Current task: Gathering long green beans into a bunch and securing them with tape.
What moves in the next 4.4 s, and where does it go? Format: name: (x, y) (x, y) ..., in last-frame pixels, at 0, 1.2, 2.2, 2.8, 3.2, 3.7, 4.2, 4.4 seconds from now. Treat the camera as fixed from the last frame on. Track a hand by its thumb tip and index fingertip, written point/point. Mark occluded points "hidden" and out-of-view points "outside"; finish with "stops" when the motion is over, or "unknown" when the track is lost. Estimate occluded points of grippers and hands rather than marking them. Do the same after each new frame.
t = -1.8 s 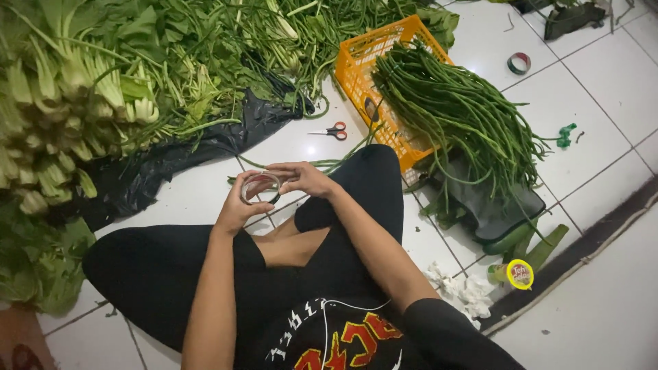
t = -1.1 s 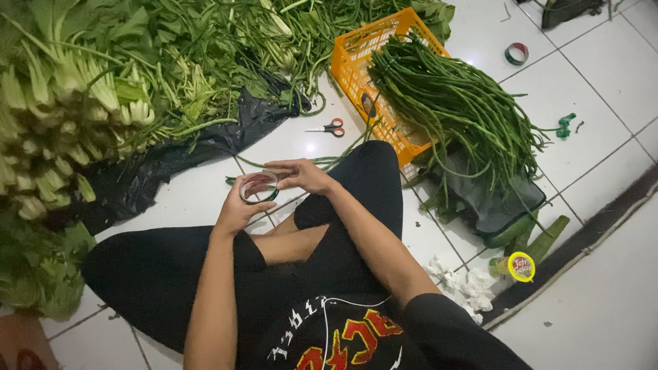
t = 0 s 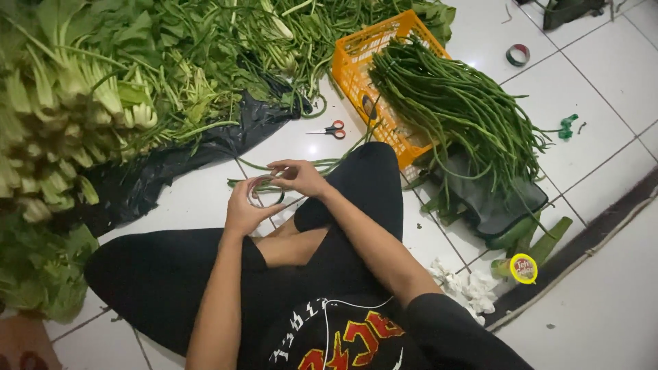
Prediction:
left hand: (286, 209)/(260, 181) (292, 207)/(273, 184) (293, 208)/(271, 183) (292, 206)/(268, 178) (269, 192)/(251, 169) stops
right hand: (274, 185)/(271, 165) (270, 188)/(262, 180) (272, 186)/(263, 178) (268, 186)/(263, 176) (258, 188)/(253, 171) (260, 186)/(249, 169) (259, 186)/(253, 165) (260, 184)/(252, 164)

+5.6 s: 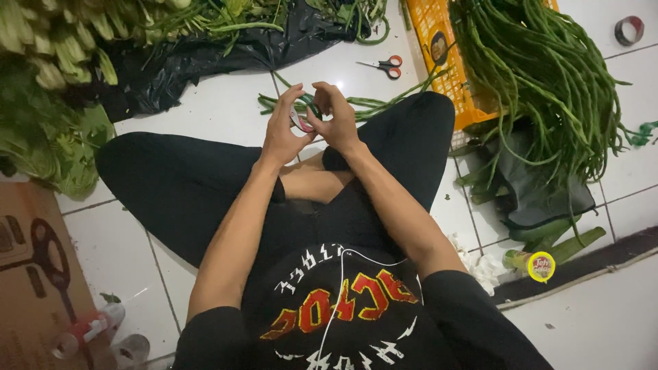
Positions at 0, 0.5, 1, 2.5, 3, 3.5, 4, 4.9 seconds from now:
left hand: (317, 129)/(304, 90) (318, 130)/(306, 92) (313, 132)/(299, 91) (307, 140)/(296, 99) (304, 143)/(296, 101) (308, 142)/(297, 100) (306, 144)/(295, 104) (304, 142)/(292, 101)
right hand: (307, 107)/(314, 83) (308, 108)/(313, 84) (308, 105)/(308, 82) (312, 111)/(303, 85) (312, 109)/(303, 85) (310, 106)/(303, 83) (310, 111)/(297, 89) (309, 110)/(297, 92)

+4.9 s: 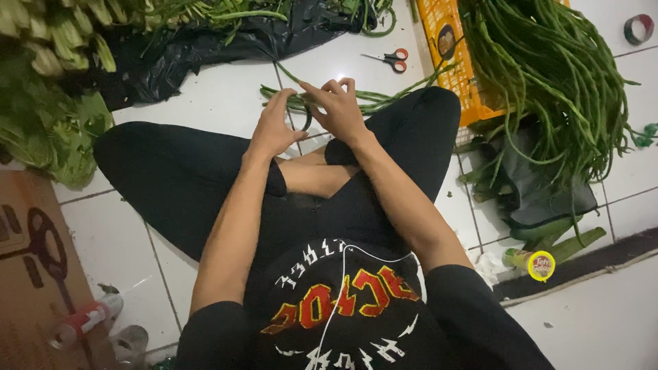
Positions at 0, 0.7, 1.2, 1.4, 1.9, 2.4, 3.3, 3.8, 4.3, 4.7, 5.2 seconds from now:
right hand: (313, 102)/(301, 82) (311, 96)/(304, 80) (310, 100)/(299, 79) (309, 99)/(299, 78) (310, 99)/(300, 79) (310, 97)/(301, 80) (307, 104)/(308, 103) (310, 100)/(314, 102) (307, 100)/(304, 94) (307, 105)/(307, 100) (312, 97)/(316, 102)

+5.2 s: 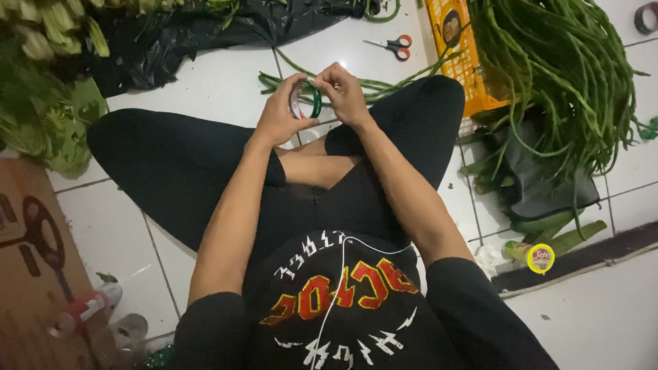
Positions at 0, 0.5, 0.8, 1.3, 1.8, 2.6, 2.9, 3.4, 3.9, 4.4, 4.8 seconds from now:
left hand: (314, 126)/(306, 77) (314, 124)/(305, 74) (318, 126)/(308, 76) (321, 128)/(313, 78) (320, 127)/(313, 77) (316, 132)/(309, 80) (313, 131)/(309, 78) (314, 131)/(310, 80) (317, 128)/(305, 82) (318, 134)/(313, 84) (319, 127)/(318, 84)
right hand: (315, 83)/(318, 89) (332, 69)/(328, 66) (393, 51)/(390, 41) (497, 68)/(492, 59) (488, 64)/(491, 60) (342, 99)/(333, 59) (324, 104)/(308, 73) (315, 93)/(308, 70) (325, 93)/(320, 72) (322, 97)/(313, 60) (328, 87)/(323, 66)

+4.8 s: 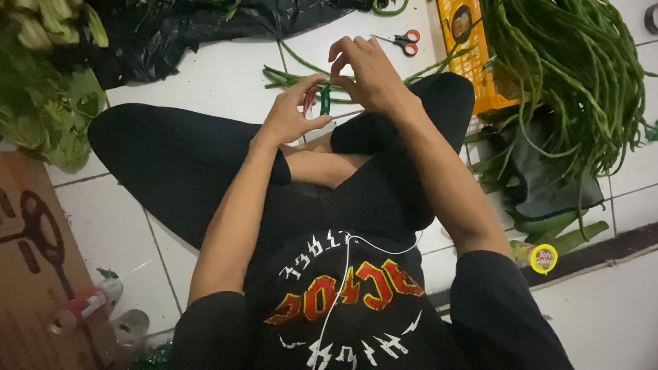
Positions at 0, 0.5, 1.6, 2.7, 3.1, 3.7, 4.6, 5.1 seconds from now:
scissors with red and black handles: (400, 41) (400, 41) (400, 41) (367, 52) (348, 86) (351, 62) (336, 62) (339, 62)
left hand: (326, 121)/(326, 77) (330, 126)/(325, 93) (323, 113)/(317, 85) (316, 104)/(305, 76) (322, 108)/(304, 73) (319, 112)/(295, 59) (324, 130)/(313, 65) (324, 131)/(326, 93)
right hand: (336, 80)/(333, 58) (340, 78)/(340, 62) (316, 59)/(319, 23) (376, 67)/(369, 51) (360, 101)/(346, 82) (350, 80)/(350, 56) (337, 81)/(335, 57) (328, 77)/(336, 57)

